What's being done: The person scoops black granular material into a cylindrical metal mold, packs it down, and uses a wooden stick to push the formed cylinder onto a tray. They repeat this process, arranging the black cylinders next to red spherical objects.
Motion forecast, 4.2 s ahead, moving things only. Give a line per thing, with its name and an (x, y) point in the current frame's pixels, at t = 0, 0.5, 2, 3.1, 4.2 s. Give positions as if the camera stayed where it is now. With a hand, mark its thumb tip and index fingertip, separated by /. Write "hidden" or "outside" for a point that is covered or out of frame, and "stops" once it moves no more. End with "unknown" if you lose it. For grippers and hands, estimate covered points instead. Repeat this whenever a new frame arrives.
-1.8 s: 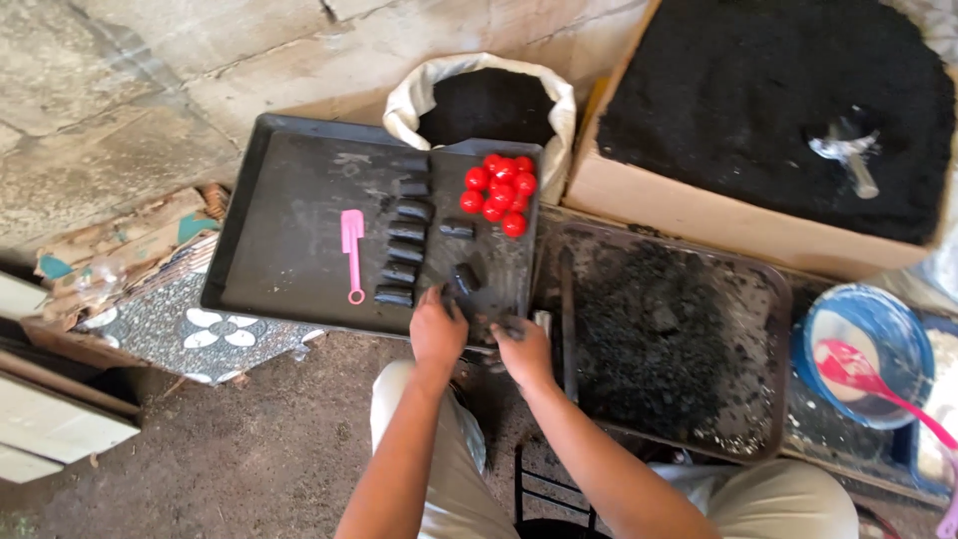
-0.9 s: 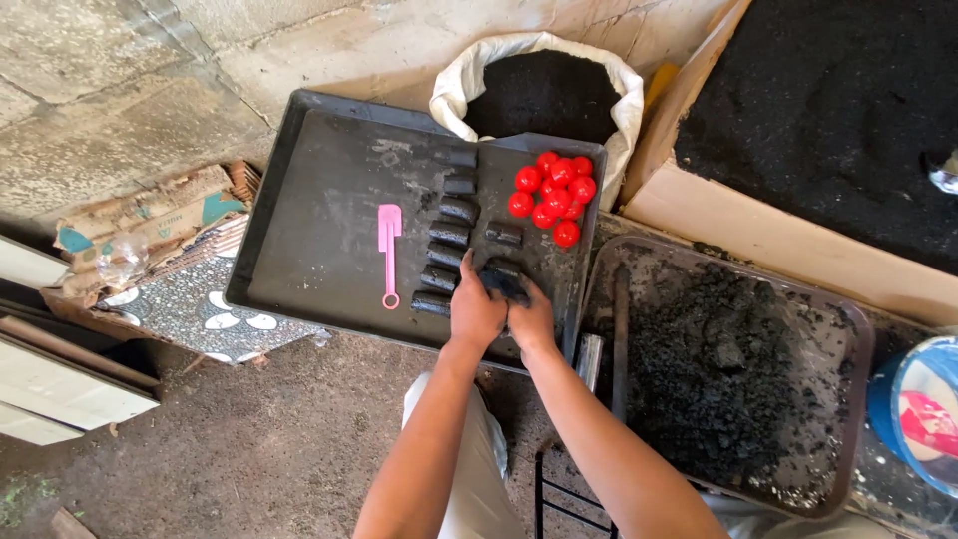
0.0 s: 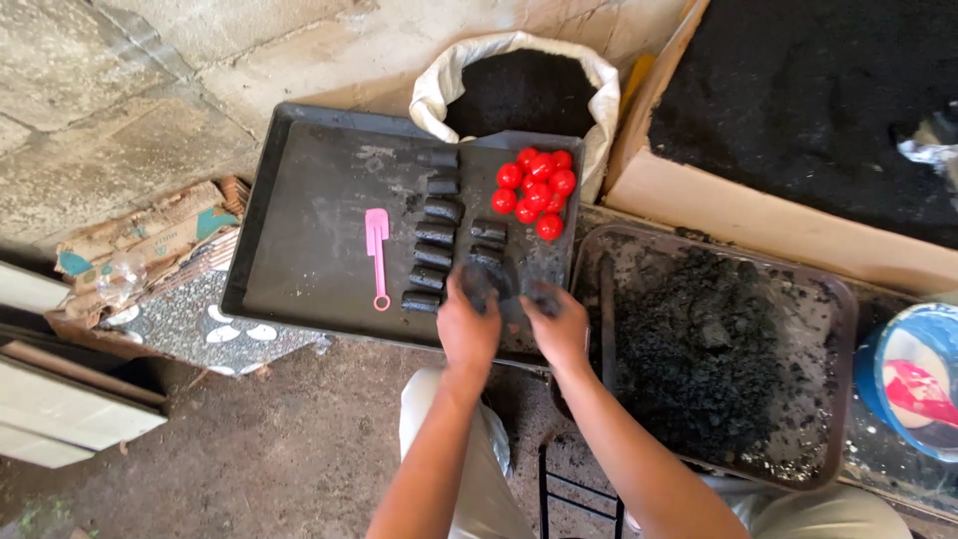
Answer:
cylindrical metal mold: (577, 352) (577, 352) (577, 352) (583, 345) (671, 420)
left hand: (493, 297)/(461, 270) (631, 389)/(608, 375) (625, 427)/(596, 417) (585, 376)/(566, 367) (701, 455)/(680, 424)
right hand: (527, 294)/(535, 285) (659, 392)/(668, 391) (662, 427)/(662, 418) (719, 438)/(715, 431) (687, 450)/(714, 410)

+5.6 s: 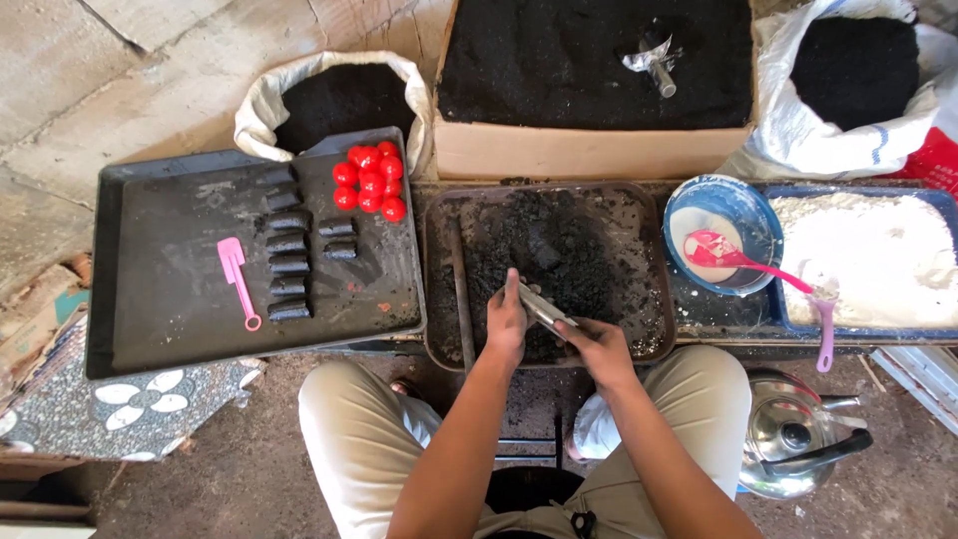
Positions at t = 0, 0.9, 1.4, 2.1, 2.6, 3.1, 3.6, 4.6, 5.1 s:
cylindrical metal mold: (543, 310) (535, 324) (551, 325) (489, 312) (485, 315) (487, 314) (486, 316) (496, 311) (494, 317)
left hand: (508, 278)/(517, 292) (513, 281)/(526, 295) (528, 344)/(535, 293) (505, 319)/(484, 300) stops
right hand: (551, 322)/(559, 322) (540, 344)/(545, 319) (534, 333)/(544, 307) (563, 264)/(576, 249) (539, 279)/(558, 262) (549, 304)/(552, 275) (547, 302)/(546, 280) (493, 294)/(498, 272) (493, 321)/(491, 302)

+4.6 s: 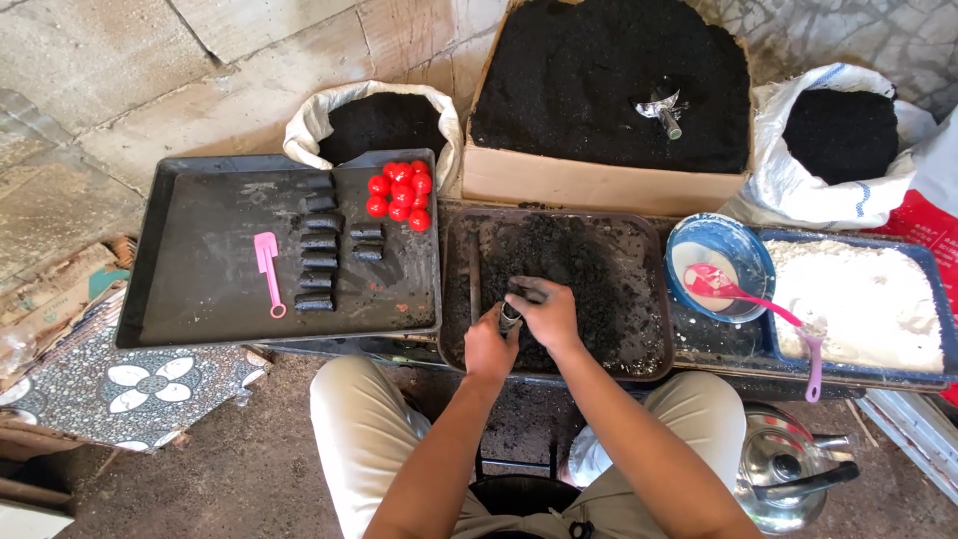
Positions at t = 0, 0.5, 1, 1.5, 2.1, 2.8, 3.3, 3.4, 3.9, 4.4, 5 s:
right hand: (510, 296)/(515, 278) (508, 319)/(508, 301) (561, 307)/(564, 293) (557, 323)/(548, 315) (517, 309)/(518, 296) (565, 338)/(568, 306) (574, 323)/(575, 318) (578, 323)/(576, 322) (570, 289)/(576, 281) (500, 309)/(500, 296) (533, 295)/(520, 287)

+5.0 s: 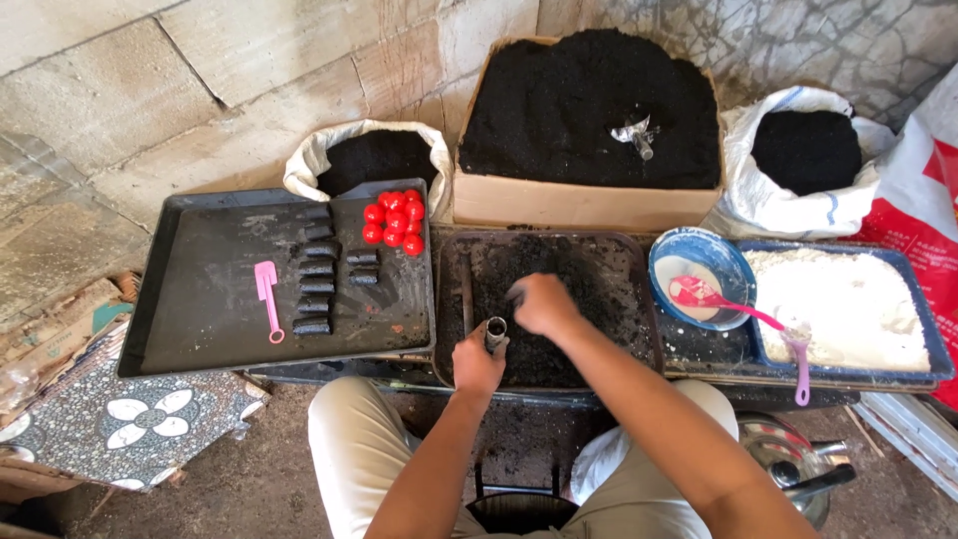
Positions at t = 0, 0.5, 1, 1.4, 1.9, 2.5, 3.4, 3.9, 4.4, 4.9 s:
right hand: (522, 309)/(509, 303) (567, 333)/(576, 314) (557, 369)/(559, 342) (573, 350)/(565, 339) (565, 364)/(563, 356) (511, 317)/(513, 301) (517, 304)/(509, 301) (563, 354)/(560, 333) (550, 348)/(556, 317) (570, 338)/(566, 333)

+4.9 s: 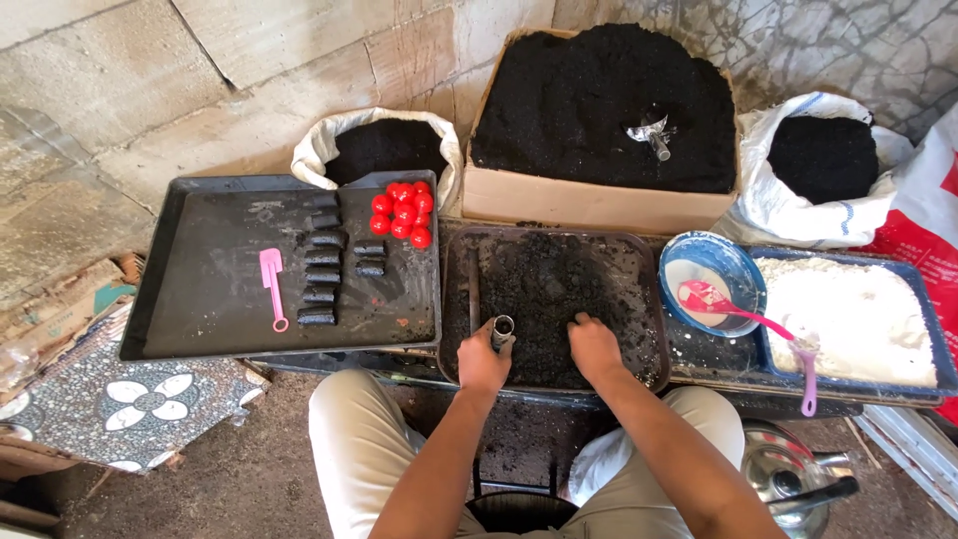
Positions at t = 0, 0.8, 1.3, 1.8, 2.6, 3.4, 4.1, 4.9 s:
right hand: (576, 337)/(572, 332) (529, 307)/(522, 293) (514, 317)/(500, 310) (502, 325)/(505, 311) (500, 327)/(504, 317) (506, 320)/(507, 316) (501, 321)/(506, 320) (512, 327)/(517, 327)

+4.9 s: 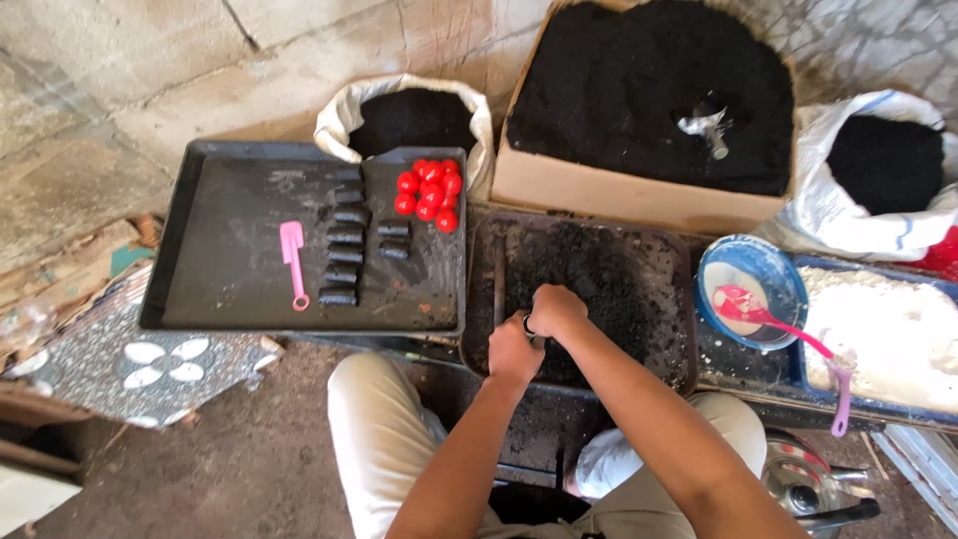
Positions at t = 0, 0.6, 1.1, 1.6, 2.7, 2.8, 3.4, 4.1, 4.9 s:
right hand: (539, 322)/(544, 322) (577, 321)/(592, 302) (571, 328)/(581, 302) (570, 328)/(583, 307) (585, 298)/(586, 287) (568, 305)/(570, 292) (543, 325)/(541, 309) (530, 322)/(532, 310) (535, 317)/(536, 310)

